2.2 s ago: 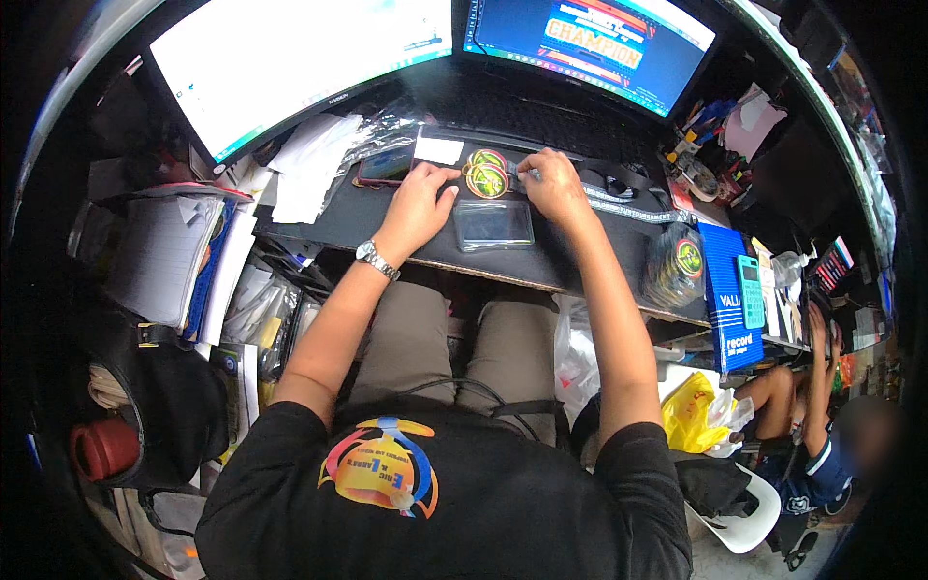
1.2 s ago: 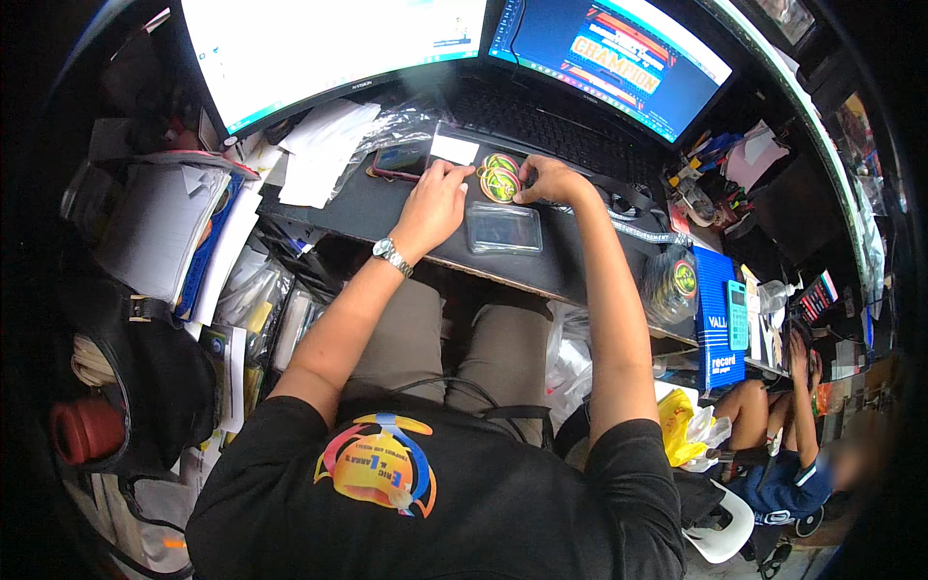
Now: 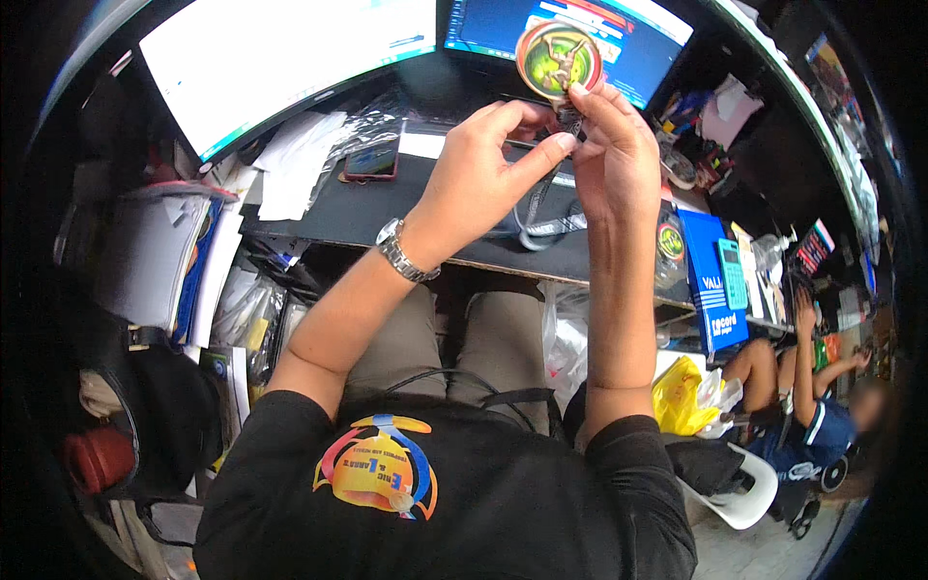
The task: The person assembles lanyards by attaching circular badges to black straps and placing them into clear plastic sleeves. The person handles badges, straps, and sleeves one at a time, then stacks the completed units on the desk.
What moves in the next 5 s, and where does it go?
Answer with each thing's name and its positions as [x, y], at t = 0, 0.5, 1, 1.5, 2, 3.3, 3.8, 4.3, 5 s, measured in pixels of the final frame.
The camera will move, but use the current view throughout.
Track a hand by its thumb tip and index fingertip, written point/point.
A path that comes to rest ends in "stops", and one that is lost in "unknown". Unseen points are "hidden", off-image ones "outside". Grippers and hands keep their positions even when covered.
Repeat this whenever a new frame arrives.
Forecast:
round green medal with black patterned lanyard: [558, 61] [785, 169] [710, 282] [540, 343] [471, 332] [547, 263] [542, 195] [457, 340] [617, 296]
left hand: [564, 143]/[551, 125] [484, 287]/[487, 309] [328, 238]/[318, 235] [216, 152]/[220, 115] [508, 170]/[518, 147] [508, 248]/[504, 272] [543, 233]/[543, 217] [400, 429]/[425, 403] [460, 339]/[479, 301]
right hand: [571, 91]/[571, 76] [775, 196]/[771, 162] [711, 295]/[714, 272] [535, 351]/[545, 341] [471, 336]/[479, 327] [566, 286]/[577, 257] [588, 227]/[589, 212] [467, 309]/[449, 311] [588, 307]/[579, 293]

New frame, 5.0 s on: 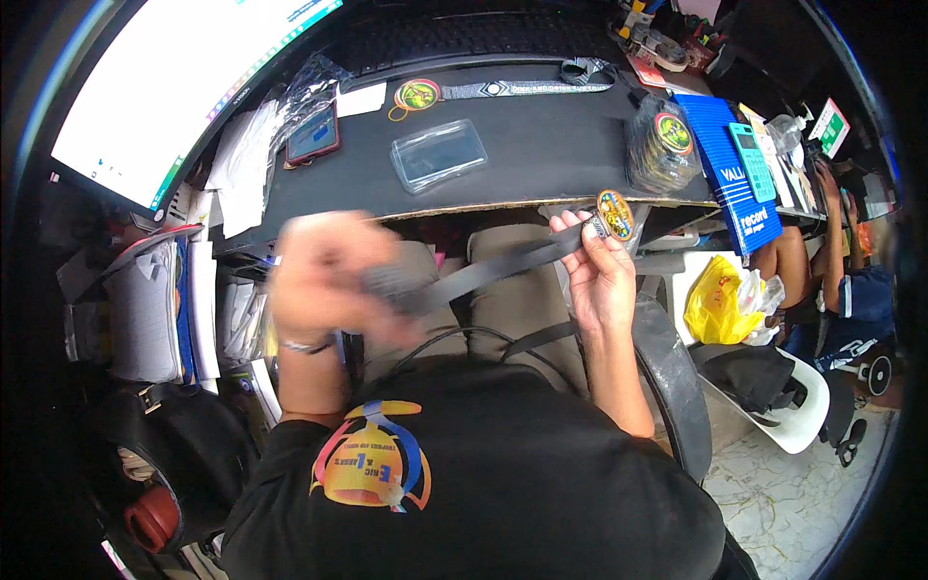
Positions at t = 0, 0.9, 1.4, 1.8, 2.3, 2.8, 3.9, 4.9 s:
round green medal with black patterned lanyard: [615, 216] [557, 214] [608, 198] [569, 220] [606, 212] [519, 245] [529, 100] [496, 68]
left hand: [401, 331]/[404, 283] [532, 246]/[524, 206] [535, 314]/[522, 307] [530, 362]/[542, 306] [512, 206]/[547, 222] [485, 171]/[527, 183] [466, 177]/[447, 124] [441, 150]/[417, 104]
right hand: [590, 229]/[577, 214] [532, 231]/[544, 192] [583, 209]/[596, 181] [548, 239]/[552, 204] [552, 247]/[551, 217] [549, 249]/[556, 235] [544, 97]/[539, 98] [499, 60]/[495, 61]

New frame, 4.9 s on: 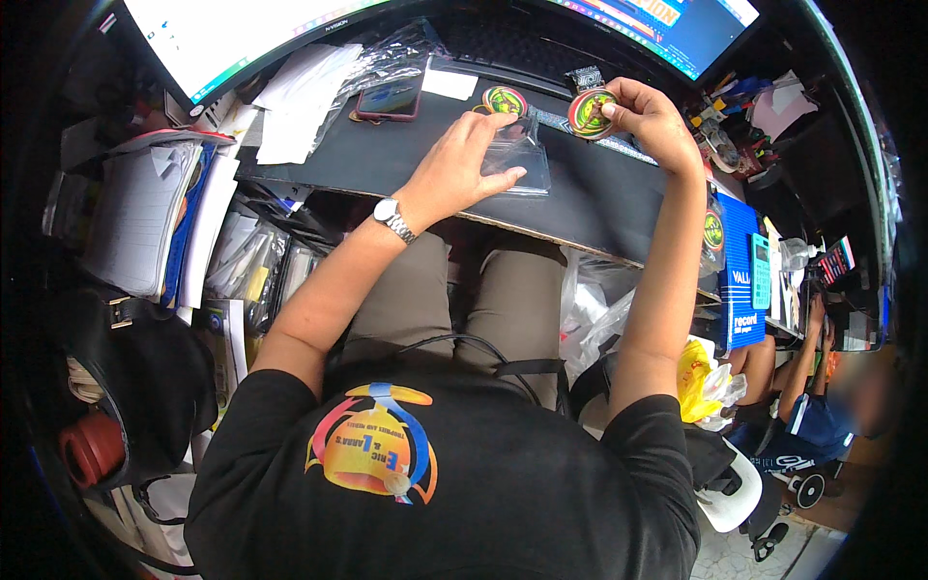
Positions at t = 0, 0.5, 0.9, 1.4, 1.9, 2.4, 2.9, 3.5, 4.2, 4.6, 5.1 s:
round green medal with black patterned lanyard: [592, 113] [533, 163] [519, 164] [510, 157] [515, 168] [524, 182] [669, 183] [716, 230] stops
round green medal with black patterned lanyard: [505, 101] [505, 101] [505, 101] [505, 101] [505, 101] [505, 101] [505, 101] [505, 101] [501, 103] [527, 91] [580, 217]
clear plastic case: [515, 161] [511, 169] [511, 169] [510, 167] [514, 169] [528, 184] [667, 183] [714, 227] stops
left hand: [518, 166]/[513, 114] [470, 113]/[454, 78] [487, 125]/[473, 84] [503, 142]/[491, 92] [524, 194]/[527, 149] [529, 218]/[534, 133] [529, 205]/[525, 147] [533, 204]/[523, 151] [524, 194]/[510, 152] [522, 184]/[507, 149] [559, 108]/[617, 129]
right hand: [599, 108]/[594, 106] [530, 159]/[525, 154] [514, 153]/[509, 129] [531, 173]/[533, 146] [547, 156]/[547, 158] [540, 176]/[546, 161] [687, 212]/[694, 202] [723, 228]/[742, 231] [499, 120]/[518, 96] [532, 95]/[535, 76] [594, 219]/[607, 208]

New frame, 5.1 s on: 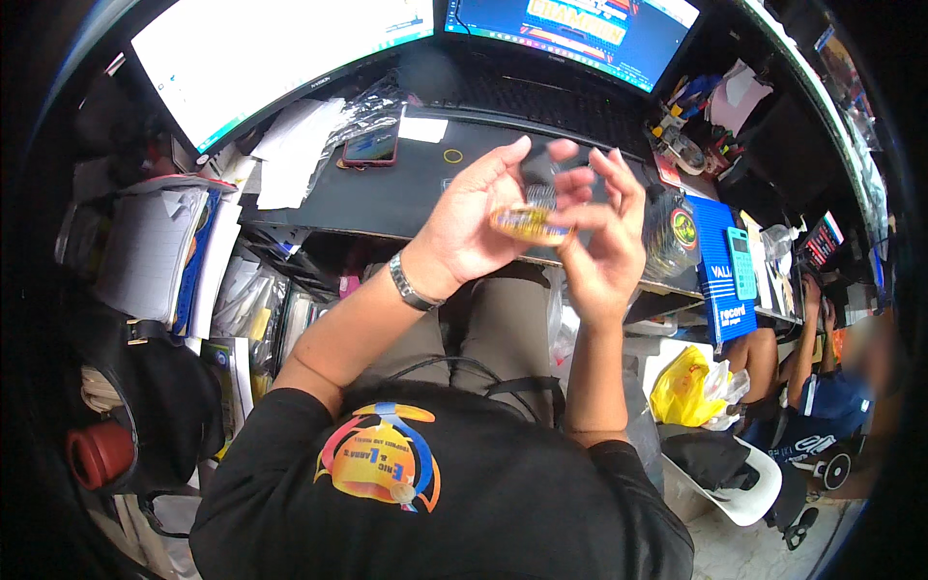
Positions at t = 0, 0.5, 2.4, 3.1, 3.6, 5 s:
round green medal with black patterned lanyard: [529, 225] [589, 314] [580, 224] [574, 223] [577, 224] [520, 301]
left hand: [506, 137]/[559, 146] [325, 103]/[326, 76] [485, 255]/[469, 195] [476, 352]/[483, 361] [520, 377]/[513, 361] [522, 280]/[536, 259]
right hand: [549, 229]/[557, 215] [605, 304]/[600, 303] [509, 258]/[503, 248] [540, 268]/[534, 266] [544, 269]/[545, 267] [528, 283]/[537, 263]

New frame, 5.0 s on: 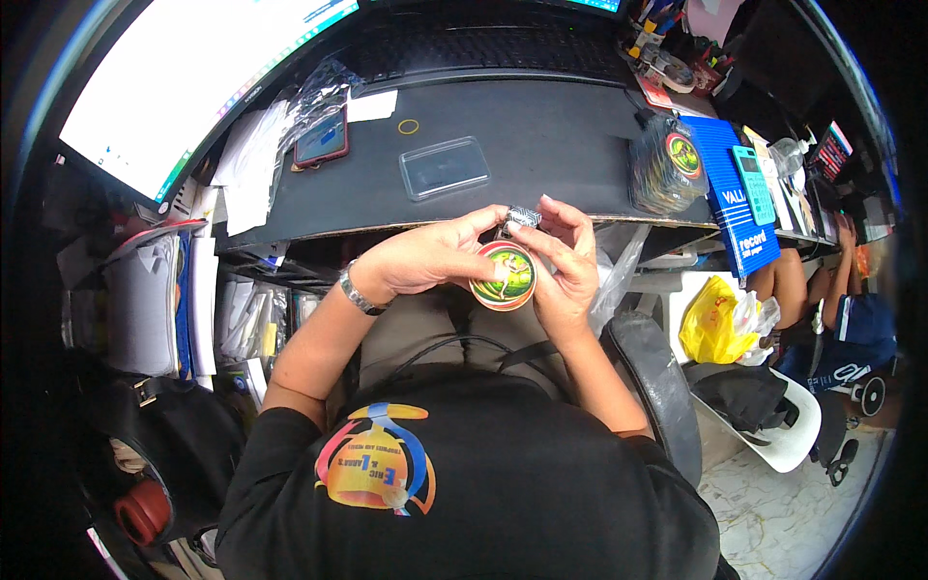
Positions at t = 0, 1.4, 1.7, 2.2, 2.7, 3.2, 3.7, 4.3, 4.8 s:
round green medal with black patterned lanyard: [683, 154] [683, 154] [683, 154] [683, 154] [683, 154] [683, 154] [683, 154] [682, 151] [705, 156]
round green medal with black patterned lanyard: [502, 274] [524, 126] [521, 117] [469, 171] [462, 176] [461, 175] [466, 170] [504, 186] [505, 181]
clear plastic case: [680, 151] [680, 151] [680, 151] [680, 151] [680, 151] [680, 151] [680, 151] [678, 147] [702, 151]
clear plastic case: [444, 168] [458, 161] [455, 168] [456, 179] [456, 179] [459, 174] [453, 167] [497, 180] [494, 176]
left hand: [501, 249]/[519, 219] [443, 185]/[440, 148] [430, 170]/[430, 129] [387, 137]/[372, 97] [409, 152]/[394, 99] [457, 209]/[462, 163] [420, 174]/[414, 141] [493, 208]/[492, 148] [500, 213]/[488, 133]
right hand: [512, 249]/[515, 226] [529, 109]/[522, 106] [524, 102]/[518, 103] [457, 174]/[448, 169] [459, 152]/[454, 136] [499, 160]/[498, 138] [484, 175]/[485, 149] [663, 156]/[709, 134] [688, 159]/[726, 147]

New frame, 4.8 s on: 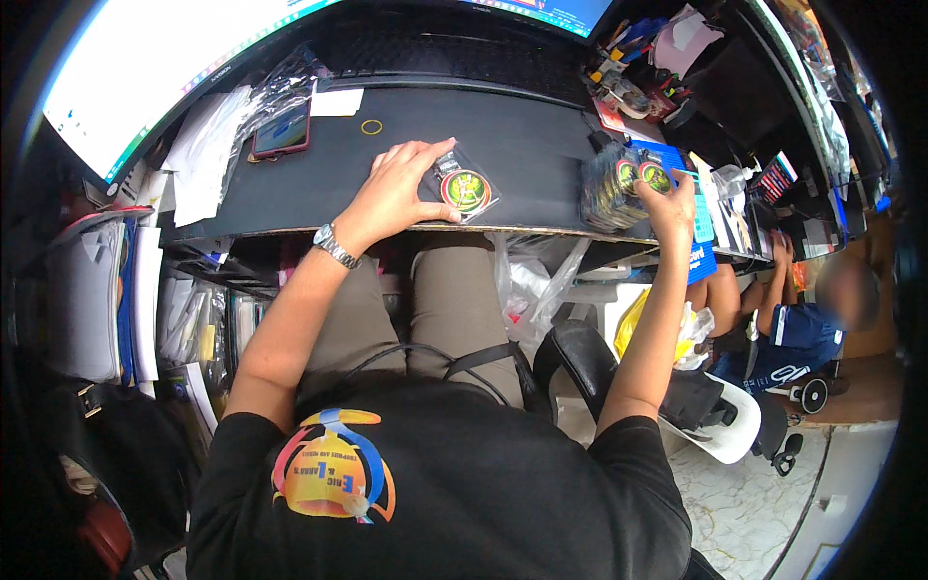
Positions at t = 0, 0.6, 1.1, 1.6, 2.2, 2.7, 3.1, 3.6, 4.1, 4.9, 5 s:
round green medal with black patterned lanyard: [654, 178] [435, 181] [432, 179] [417, 158] [431, 170] [442, 162] [456, 162] [447, 149] [407, 144] [481, 157] [481, 159]
clear plastic case: [651, 174] [468, 170] [470, 166] [491, 146] [503, 147] [514, 149] [510, 155] [499, 130] [467, 140] [498, 135] [502, 139]
left hand: [455, 220]/[451, 141] [454, 218]/[443, 134] [437, 187]/[438, 133] [434, 158]/[435, 120] [449, 177]/[460, 112] [443, 143]/[445, 123] [459, 142]/[465, 146] [438, 135]/[455, 134] [410, 140]/[411, 123] [476, 154]/[467, 133] [471, 155]/[461, 138]
right hand: [637, 181]/[674, 172] [482, 189]/[524, 150] [476, 194]/[514, 155] [483, 175]/[526, 142] [469, 170]/[471, 157] [460, 156]/[457, 151] [490, 146]/[484, 141] [495, 149]/[519, 128] [473, 152]/[484, 136] [499, 132]/[507, 133] [501, 134]/[510, 135]

